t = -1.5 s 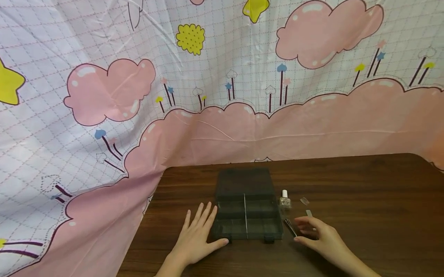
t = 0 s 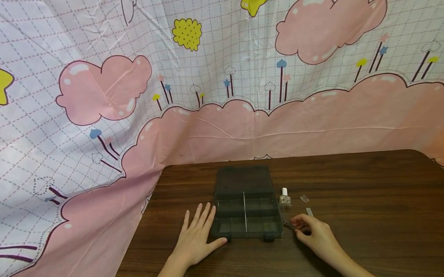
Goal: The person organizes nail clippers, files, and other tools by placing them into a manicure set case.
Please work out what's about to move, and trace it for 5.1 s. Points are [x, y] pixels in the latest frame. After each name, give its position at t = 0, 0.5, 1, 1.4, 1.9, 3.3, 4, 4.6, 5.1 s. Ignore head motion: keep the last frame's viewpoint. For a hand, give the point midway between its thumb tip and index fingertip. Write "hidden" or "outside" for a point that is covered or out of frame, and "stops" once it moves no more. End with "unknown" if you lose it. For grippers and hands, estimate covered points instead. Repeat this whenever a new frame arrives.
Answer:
metal nail clippers: [291, 227] [302, 217] [290, 211] [279, 212] [267, 221] [260, 228] stops
right hand: [295, 224] [306, 215] [294, 209] [282, 209] [265, 219] [264, 222] [266, 213] [287, 198] [287, 199]

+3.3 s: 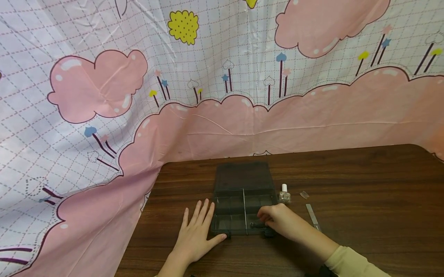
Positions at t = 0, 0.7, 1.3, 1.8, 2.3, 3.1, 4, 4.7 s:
glitter nail polish bottle with white cap: [284, 195] [284, 195] [284, 195] [285, 195] [284, 195] [284, 195] [283, 187] [241, 207]
right hand: [263, 219] [265, 210] [286, 195] [287, 196] [286, 197] [286, 197] [284, 190] [246, 210]

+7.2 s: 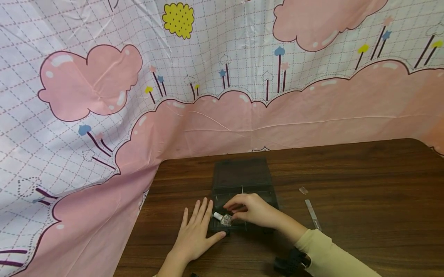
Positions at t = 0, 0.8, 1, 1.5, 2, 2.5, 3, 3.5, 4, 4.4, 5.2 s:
clear false nail tip: [302, 191] [302, 191] [302, 191] [300, 190] [300, 188] [300, 187] [286, 185] [262, 191] [251, 196] [247, 198] hidden
right hand: [232, 210] [299, 179] [301, 183] [301, 187] [301, 187] [301, 185] [287, 184] [264, 189] [254, 195] stops

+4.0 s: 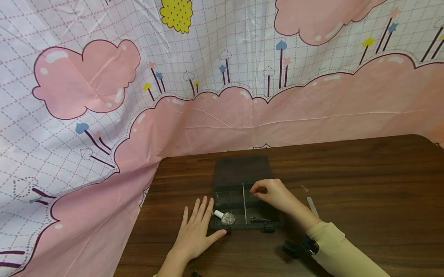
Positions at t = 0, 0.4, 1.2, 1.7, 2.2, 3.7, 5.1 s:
clear false nail tip: [305, 189] [305, 189] [305, 189] [305, 189] [305, 189] [302, 185] [297, 181]
right hand: [255, 193] [251, 195] [252, 193] [284, 179] [303, 184] [302, 185] [298, 182]

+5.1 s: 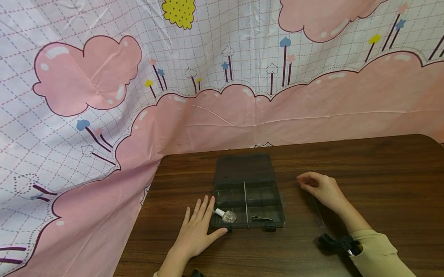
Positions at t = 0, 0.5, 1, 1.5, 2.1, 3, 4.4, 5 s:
clear false nail tip: [299, 181] [279, 182] [261, 189] [257, 192] [256, 195] hidden hidden hidden
right hand: [300, 182] [282, 180] [264, 187] [260, 191] [260, 194] [259, 192] [318, 208] [319, 207]

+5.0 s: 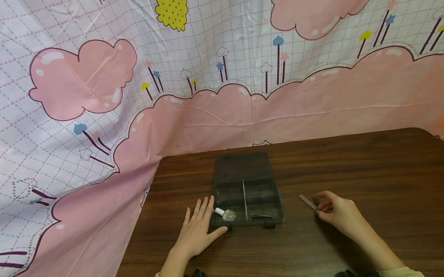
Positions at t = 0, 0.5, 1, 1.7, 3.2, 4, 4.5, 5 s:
glass nail file: [312, 205] [312, 203] [312, 203] [301, 185] [227, 189] [227, 193] stops
right hand: [317, 203] [319, 200] [320, 202] [309, 183] [234, 185] [232, 190] stops

